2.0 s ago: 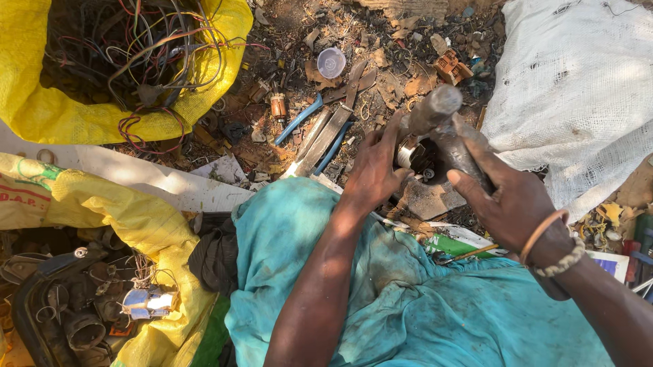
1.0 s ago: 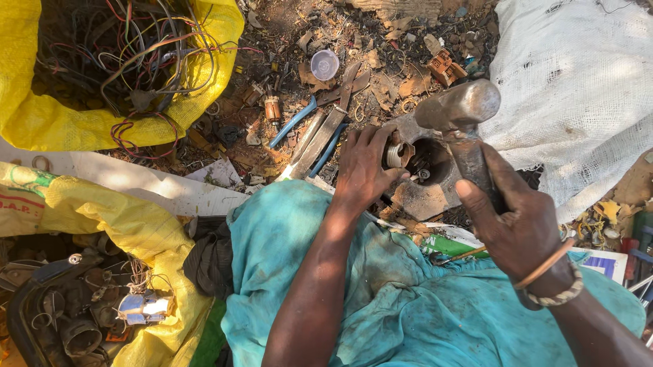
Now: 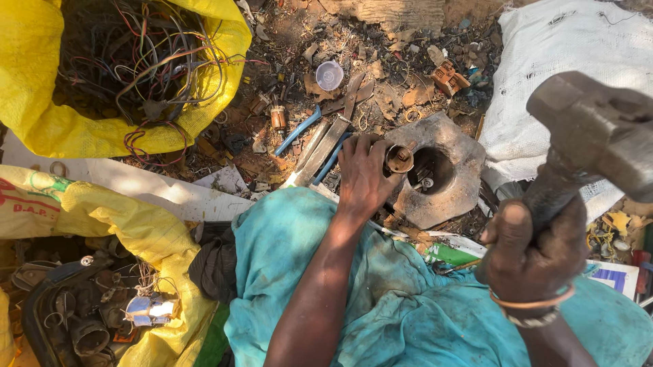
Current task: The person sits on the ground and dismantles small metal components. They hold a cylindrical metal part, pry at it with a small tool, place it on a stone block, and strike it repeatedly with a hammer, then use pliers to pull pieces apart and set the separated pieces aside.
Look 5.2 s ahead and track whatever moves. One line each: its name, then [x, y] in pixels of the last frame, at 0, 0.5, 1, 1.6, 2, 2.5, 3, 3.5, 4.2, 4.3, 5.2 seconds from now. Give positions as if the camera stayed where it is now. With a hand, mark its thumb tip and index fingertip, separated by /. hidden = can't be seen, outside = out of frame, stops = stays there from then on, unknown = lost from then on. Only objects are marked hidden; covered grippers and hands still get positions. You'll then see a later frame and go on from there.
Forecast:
steel hammer with metal handle: [556, 183] [590, 184] [561, 181] [571, 183] [602, 189] [633, 195] [637, 199] [648, 202] [441, 186] [455, 183] [439, 190]
left hand: [403, 168]/[389, 143] [407, 174]/[391, 141] [407, 178]/[393, 141] [404, 182]/[389, 144] [408, 178]/[391, 148] [402, 185]/[389, 149] [399, 183]/[387, 150] [403, 182]/[389, 145] stops
right hand: [505, 208]/[519, 187] [533, 217]/[542, 190] [518, 209]/[523, 197] [512, 210]/[523, 194] [530, 224]/[535, 206] [571, 226]/[549, 227] [552, 217]/[563, 212] [565, 222]/[578, 187] [438, 201]/[445, 184] [439, 199]/[457, 177] [444, 203]/[465, 182]

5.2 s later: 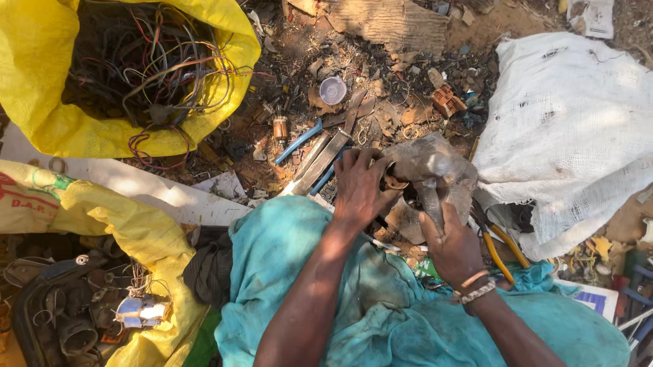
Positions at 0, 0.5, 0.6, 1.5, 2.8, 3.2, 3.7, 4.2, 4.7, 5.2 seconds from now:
steel hammer with metal handle: [433, 206] [492, 211] [435, 210] [607, 289] [433, 271] stops
cylindrical metal fitting: [393, 179] [394, 176] [394, 175] [393, 180] [359, 166] [369, 158] [382, 150] [381, 151] [382, 156] [393, 141]
left hand: [402, 192]/[390, 157] [398, 196]/[386, 160] [397, 194]/[386, 161] [396, 198]/[386, 162] [375, 182]/[352, 150] [389, 170]/[362, 136] [401, 162]/[375, 128] [398, 164]/[374, 129] [401, 167]/[374, 133] [412, 152]/[386, 123]
right hand: [437, 218]/[458, 199] [462, 218]/[480, 203] [424, 218]/[441, 203] [574, 262]/[572, 242] [505, 221]/[510, 214] [539, 185]/[542, 183] [542, 164]/[550, 168] [579, 209]/[585, 200] [554, 212]/[515, 196] [471, 10]/outside

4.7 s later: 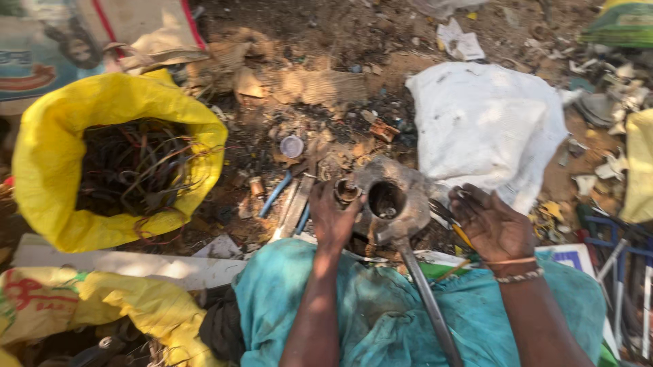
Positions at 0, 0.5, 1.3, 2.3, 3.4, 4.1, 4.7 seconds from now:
steel hammer with metal handle: [419, 282] [419, 282] [414, 273] [393, 236] [396, 240] [433, 231] [484, 215]
cylindrical metal fitting: [348, 192] [353, 177] [358, 194] [359, 204] stops
left hand: [366, 196]/[336, 176] [371, 181]/[342, 164] [370, 206]/[353, 176] [366, 218]/[352, 192] stops
right hand: [499, 194]/[467, 192] [350, 73]/[350, 37] [416, 264]/[408, 271] [386, 244]/[391, 228] [393, 249]/[403, 230] [420, 249]/[434, 226] [443, 240]/[454, 229]

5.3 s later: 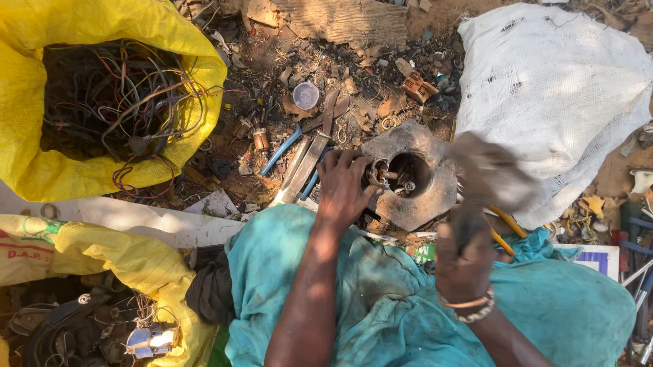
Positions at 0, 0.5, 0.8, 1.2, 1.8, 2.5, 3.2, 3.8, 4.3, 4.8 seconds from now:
steel hammer with metal handle: [469, 216] [461, 217] [475, 211] [470, 219] [509, 202] [416, 213] [461, 212] [426, 259] [432, 288] [432, 288]
cylindrical metal fitting: [380, 172] [380, 173] [378, 171] [379, 171] [377, 170] [377, 169] [378, 172] [380, 173] [391, 195] [392, 199]
left hand: [380, 192]/[369, 159] [380, 192]/[369, 159] [378, 191]/[369, 158] [377, 188]/[368, 156] [378, 191]/[366, 159] [378, 186]/[369, 156] [377, 184]/[366, 152] [378, 189]/[373, 156] [410, 216]/[401, 175] [405, 218]/[396, 181]
right hand: [449, 228]/[465, 215] [433, 228]/[451, 214] [452, 234]/[462, 224] [454, 234]/[465, 224] [466, 224]/[475, 221] [417, 219]/[428, 213] [441, 230]/[445, 231] [425, 265]/[415, 276] [411, 203]/[404, 199] [412, 198]/[396, 201]

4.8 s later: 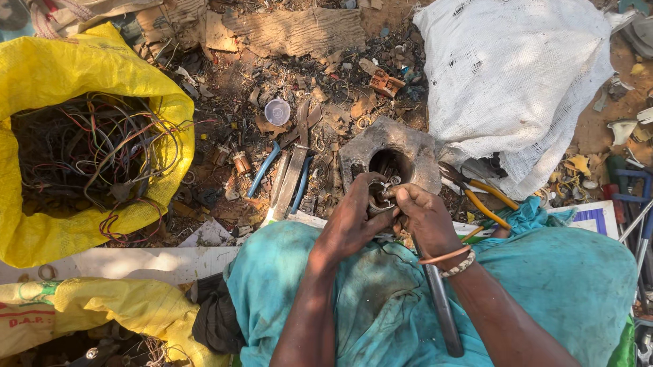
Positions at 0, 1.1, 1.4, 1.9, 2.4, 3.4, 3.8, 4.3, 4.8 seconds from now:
steel hammer with metal handle: [434, 277] [419, 253] [441, 239] [438, 235] [444, 218] [434, 277] stops
cylindrical metal fitting: [381, 196] [359, 186] [360, 188] [361, 188] [359, 187] [363, 192] [362, 182] [377, 193] [392, 199]
yellow-handled pliers: [474, 192] [474, 192] [474, 192] [474, 192] [474, 192] [474, 192] [488, 191] [424, 243] [430, 229]
left hand: [396, 213]/[380, 178] [369, 202]/[358, 165] [367, 209]/[357, 171] [366, 207]/[355, 173] [369, 205]/[356, 171] [369, 211]/[368, 181] [374, 198]/[366, 168] [397, 218]/[378, 178] [409, 229]/[395, 181]
right hand: [399, 191]/[386, 197] [413, 243]/[404, 253] [426, 256]/[432, 232] [418, 239]/[436, 210] [425, 232]/[437, 205] [438, 214]/[446, 200] [489, 206]/[493, 198] [429, 253]/[415, 222] [427, 241]/[436, 210]

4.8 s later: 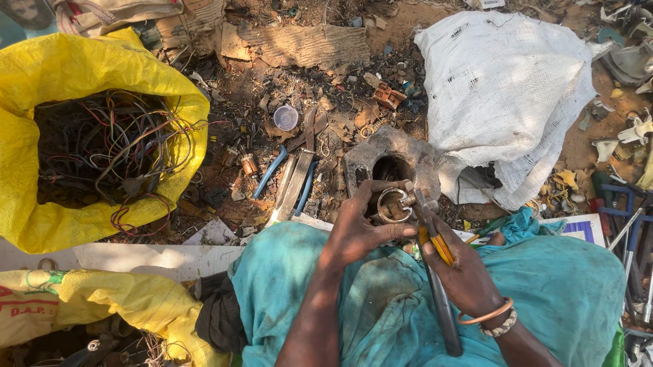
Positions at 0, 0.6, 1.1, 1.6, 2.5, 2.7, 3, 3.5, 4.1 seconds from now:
cylindrical metal fitting: [394, 205] [402, 200] [405, 209] [407, 212] [402, 208] [401, 212] [412, 222] [406, 211] [407, 223]
yellow-handled pliers: [431, 232] [431, 237] [438, 232] [439, 240] [438, 226] [442, 228] [454, 226] [446, 223] [483, 211]
left hand: [409, 234]/[397, 188] [417, 223]/[403, 180] [417, 225]/[403, 185] [435, 237]/[411, 193] [425, 223]/[404, 190] [417, 226]/[399, 194] [423, 225]/[405, 198] [421, 222]/[391, 201] [419, 238]/[401, 209]
right hand: [425, 248]/[434, 219] [416, 246]/[411, 228] [432, 241]/[439, 214] [424, 255]/[421, 242] [442, 238]/[446, 209] [448, 249]/[448, 213] [455, 257]/[444, 230] [454, 243]/[450, 211] [493, 227]/[495, 192]

